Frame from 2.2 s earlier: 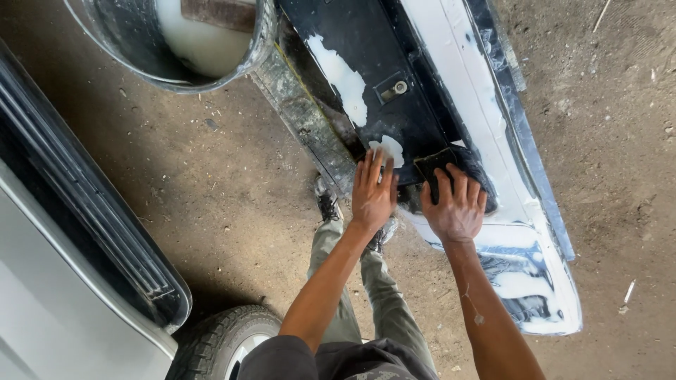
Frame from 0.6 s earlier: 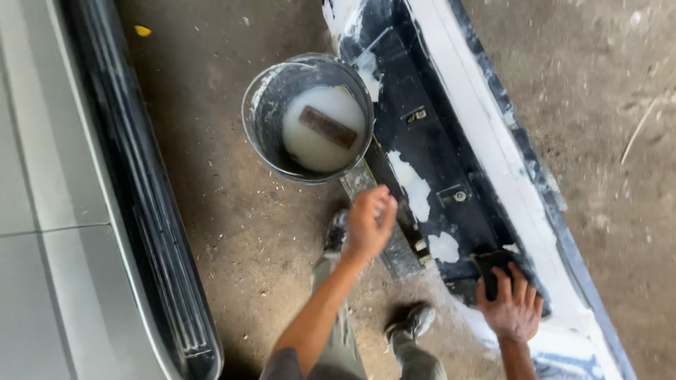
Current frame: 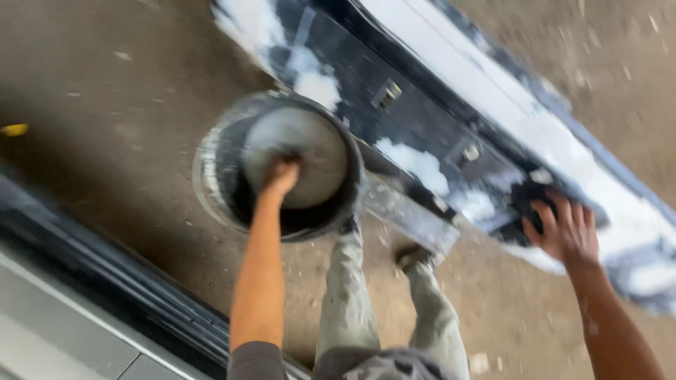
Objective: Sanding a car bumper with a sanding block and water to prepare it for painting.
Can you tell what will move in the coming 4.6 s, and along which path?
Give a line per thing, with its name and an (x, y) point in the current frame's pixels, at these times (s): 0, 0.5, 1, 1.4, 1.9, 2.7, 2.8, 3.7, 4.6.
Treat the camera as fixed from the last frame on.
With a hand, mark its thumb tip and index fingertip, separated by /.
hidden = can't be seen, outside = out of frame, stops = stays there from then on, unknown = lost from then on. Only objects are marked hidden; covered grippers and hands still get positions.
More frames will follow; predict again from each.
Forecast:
black sanding block: (537, 204) (527, 184) (455, 160) (445, 161) (436, 164) (421, 163) (427, 172) (546, 202) (569, 179)
left hand: (294, 156)/(291, 155) (318, 123)/(318, 149) (396, 35)/outside (391, 16)/outside (386, 7)/outside (396, 46)/outside (408, 55)/(383, 10) (427, 171)/(380, 149) (445, 170)/(396, 148)
right hand: (526, 221)/(536, 203) (513, 209)/(525, 186) (441, 177)/(440, 155) (436, 177)/(436, 156) (426, 179)/(429, 158) (410, 173)/(411, 151) (417, 183)/(420, 161) (530, 218)/(548, 193) (554, 196)/(568, 172)

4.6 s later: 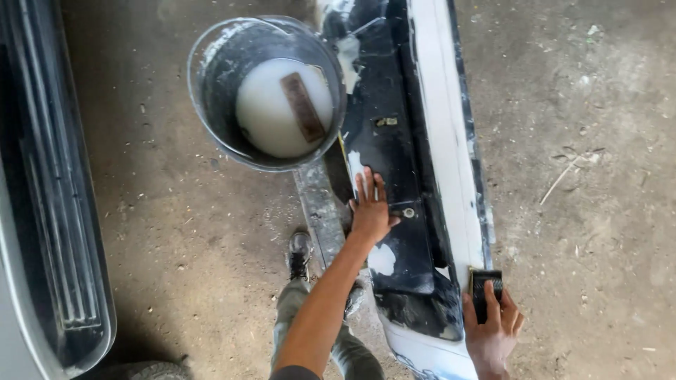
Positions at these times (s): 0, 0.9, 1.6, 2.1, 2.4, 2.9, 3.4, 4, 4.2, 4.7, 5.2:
black sanding block: (486, 292) (473, 267) (476, 213) (489, 223) (497, 265) (510, 237) (499, 249) (507, 319) (494, 237) (528, 349) (537, 351)
left hand: (399, 220)/(374, 173) (400, 224)/(380, 178) (396, 218)/(376, 174) (439, 186)/(394, 160) (429, 147)/(395, 140) (417, 156)/(401, 140) (433, 151)/(396, 135) (419, 156)/(400, 146) (409, 153)/(388, 142) (392, 149)/(386, 136) (402, 147)/(394, 133)
right hand: (467, 298)/(489, 285) (453, 269)/(481, 254) (456, 214)/(499, 200) (467, 221)/(516, 214) (479, 269)/(514, 249) (493, 243)/(520, 220) (485, 252)/(509, 234) (490, 315)/(518, 307) (474, 234)/(511, 228) (516, 325)/(533, 327) (520, 339)/(562, 365)

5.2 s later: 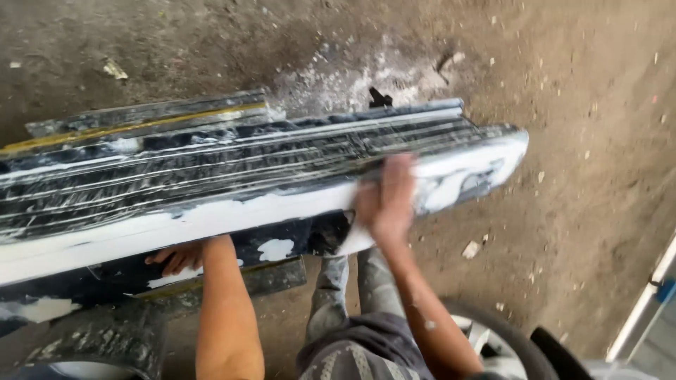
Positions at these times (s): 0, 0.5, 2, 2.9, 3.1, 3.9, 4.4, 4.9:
black sanding block: (378, 177) (389, 197) (236, 204) (185, 248) (144, 251) (135, 239) (119, 235) (135, 249)
left hand: (179, 209)/(158, 229) (182, 212)/(157, 234) (192, 250)/(170, 266) (200, 231)/(183, 263) (192, 231)/(172, 271) (167, 252)/(160, 272) (166, 245)/(157, 272) (163, 249)/(156, 275)
right hand: (367, 182)/(395, 162) (395, 198)/(425, 177) (228, 224)/(230, 180) (183, 274)/(173, 231) (158, 274)/(117, 241) (157, 256)/(121, 219) (145, 250)/(102, 220) (152, 265)/(110, 233)

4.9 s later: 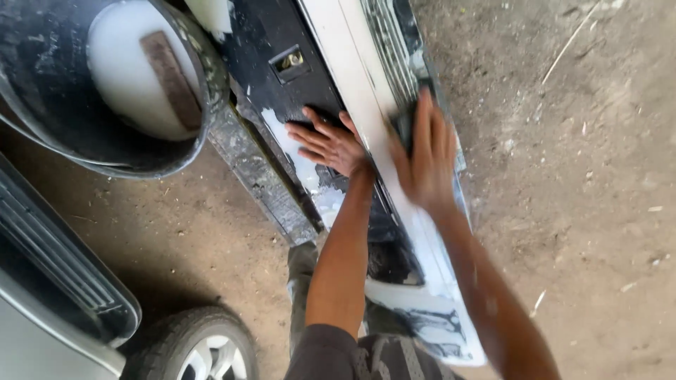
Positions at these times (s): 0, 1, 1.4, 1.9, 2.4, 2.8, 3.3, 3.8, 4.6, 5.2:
black sanding block: (412, 125) (432, 218) (421, 190) (422, 201) (437, 214) (444, 172) (421, 132) (423, 96) (515, 317) (513, 329)
left hand: (340, 110)/(301, 109) (339, 111)/(301, 109) (340, 109)/(303, 106) (338, 111)/(302, 110) (341, 109)/(306, 110) (359, 120)/(314, 117) (434, 69)/(435, 45) (432, 52)/(436, 22) (452, 60)/(440, 37) (508, 220)/(487, 205)
right hand: (392, 142)/(429, 98) (405, 217)/(440, 184) (402, 197)/(440, 162) (403, 210)/(439, 180) (418, 224)/(466, 197) (421, 172)/(482, 145) (388, 140)/(458, 112) (398, 107)/(469, 77) (536, 321)/(511, 300) (504, 318)/(516, 330)

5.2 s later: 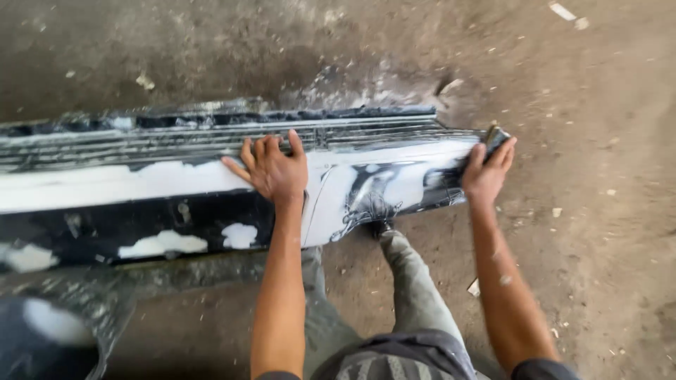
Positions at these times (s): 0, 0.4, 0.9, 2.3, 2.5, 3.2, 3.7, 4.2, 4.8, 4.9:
black sanding block: (492, 145) (473, 152) (420, 150) hidden (402, 160) (398, 163) (378, 171) (407, 158) (309, 166) (308, 163)
left hand: (292, 134)/(281, 145) (266, 152)/(258, 160) (265, 161)/(261, 173) (261, 171)/(259, 178) (261, 171)/(258, 178) (278, 161)/(269, 171) (264, 157)/(259, 164) (273, 169)/(252, 146) (322, 209)/(292, 185) (322, 208)/(293, 183)
right hand: (468, 152)/(501, 141) (448, 161)/(470, 144) (392, 166)/(413, 135) unknown

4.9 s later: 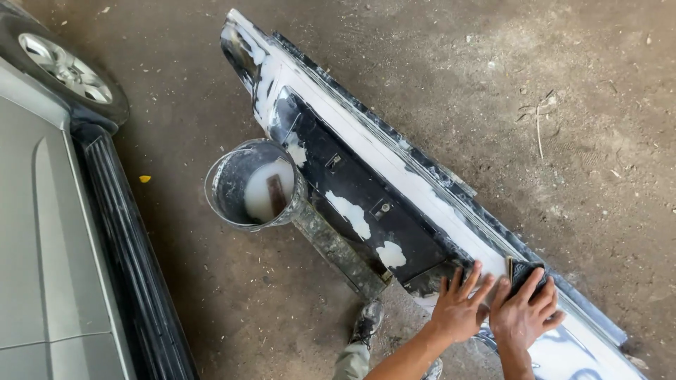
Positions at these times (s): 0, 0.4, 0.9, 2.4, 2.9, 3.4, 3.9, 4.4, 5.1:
black sanding block: (526, 277) (514, 246) (513, 255) (540, 259) (538, 258) (548, 267) (553, 263) stops
small white filler flake: (391, 254) (391, 254) (391, 254) (390, 238) (390, 243) (354, 265) (356, 261) (406, 244) (406, 244)
left hand: (489, 311)/(493, 275) (483, 290)/(493, 265) (429, 275)/(412, 260) (407, 252)/(403, 249) (405, 253)/(403, 251) (353, 272)/(357, 275) (353, 260)/(355, 258) (407, 261)/(403, 260) (277, 172)/(278, 176)
right hand: (503, 281)/(541, 271) (503, 277)/(538, 265) (496, 259)/(530, 251) (526, 260)/(562, 251) (523, 259)/(558, 248) (533, 267)/(573, 258) (539, 266)/(581, 255) (540, 267)/(584, 259) (535, 271)/(571, 259)

